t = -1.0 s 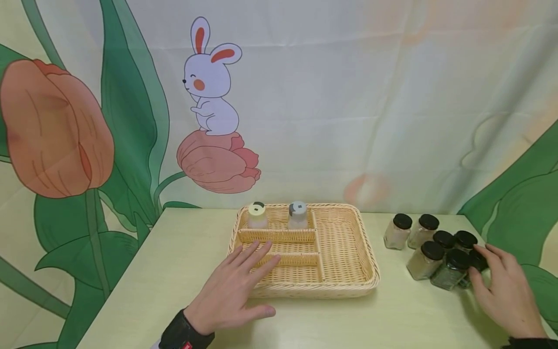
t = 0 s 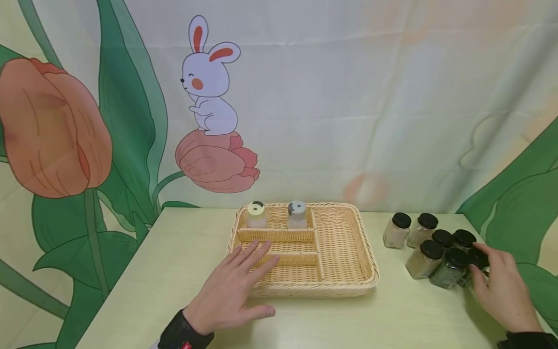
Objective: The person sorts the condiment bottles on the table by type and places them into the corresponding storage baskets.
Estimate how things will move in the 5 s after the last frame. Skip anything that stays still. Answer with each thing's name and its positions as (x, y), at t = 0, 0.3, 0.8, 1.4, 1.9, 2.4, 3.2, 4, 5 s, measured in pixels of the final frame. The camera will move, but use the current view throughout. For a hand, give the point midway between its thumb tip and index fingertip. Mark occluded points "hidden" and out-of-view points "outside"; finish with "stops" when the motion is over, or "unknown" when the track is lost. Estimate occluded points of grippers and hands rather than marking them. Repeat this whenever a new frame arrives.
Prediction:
black-lidded jar of dark herbs: (471, 268) (471, 267) (470, 266) (473, 265) (481, 258) (489, 249) (452, 227) (391, 226) (325, 249)
right hand: (470, 251) (470, 250) (470, 249) (473, 248) (480, 243) (488, 231) (450, 209) (385, 212) (322, 235)

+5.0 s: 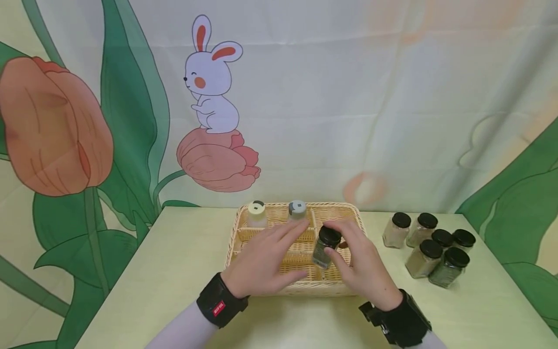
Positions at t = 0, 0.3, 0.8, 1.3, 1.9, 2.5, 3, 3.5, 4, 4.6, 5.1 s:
black-lidded jar of dark herbs: (326, 247) (319, 249) (317, 249) (316, 250) (313, 251) (294, 239) (269, 234) (252, 231) (249, 231) stops
left hand: (308, 244) (315, 244) (320, 244) (319, 243) (318, 244) (300, 234) (276, 227) (258, 224) (255, 226) (256, 232) (256, 232)
right hand: (323, 234) (317, 236) (313, 239) (313, 240) (312, 242) (329, 247) (352, 260) (367, 271) (370, 274) stops

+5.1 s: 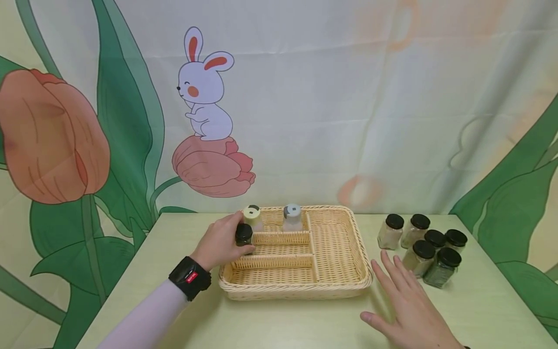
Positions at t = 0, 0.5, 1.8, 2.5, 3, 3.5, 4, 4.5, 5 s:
left hand: (252, 236) (251, 236) (253, 237) (250, 241) (253, 249) (265, 266) (270, 278) (274, 286) (275, 289)
right hand: (361, 278) (360, 280) (354, 287) (353, 286) (354, 285) (361, 280) (395, 261) (447, 254) (450, 255)

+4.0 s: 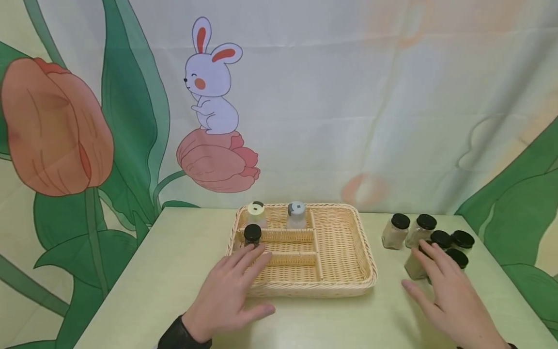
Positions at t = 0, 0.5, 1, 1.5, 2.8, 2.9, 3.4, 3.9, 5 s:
black-lidded jar of green herbs: (455, 263) (455, 263) (455, 263) (446, 269) (445, 270) (445, 270) (446, 270) (450, 271) (439, 259)
left hand: (274, 275) (278, 282) (279, 286) (280, 287) stops
right hand: (401, 261) (454, 255) (456, 257) (440, 257) (442, 258) (442, 258) (443, 259) (447, 259) (437, 246)

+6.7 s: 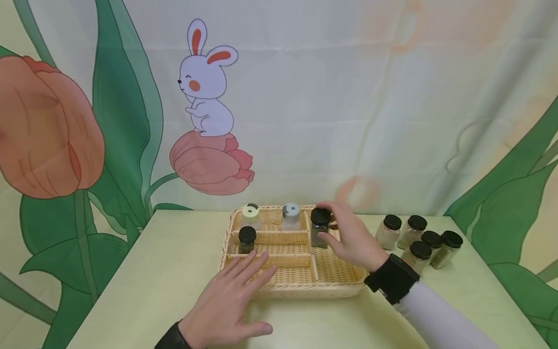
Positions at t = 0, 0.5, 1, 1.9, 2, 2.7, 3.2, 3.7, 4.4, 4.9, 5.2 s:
black-lidded jar of green herbs: (320, 228) (304, 230) (299, 234) stops
right hand: (316, 218) (301, 220) (296, 226) (295, 234) (295, 234) (296, 233) (301, 230) (321, 230) (369, 235) (395, 237) (407, 237)

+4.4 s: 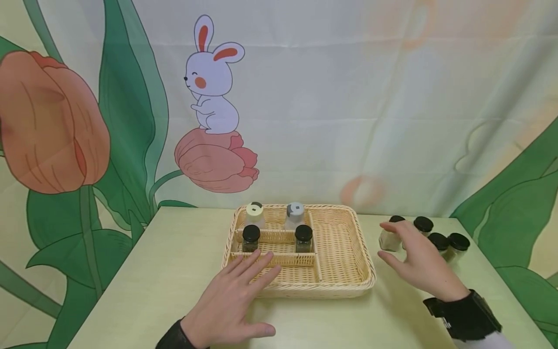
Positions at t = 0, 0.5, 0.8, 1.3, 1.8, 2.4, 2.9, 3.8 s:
right hand: (375, 236) (401, 239) (413, 239) (420, 241) (414, 246) stops

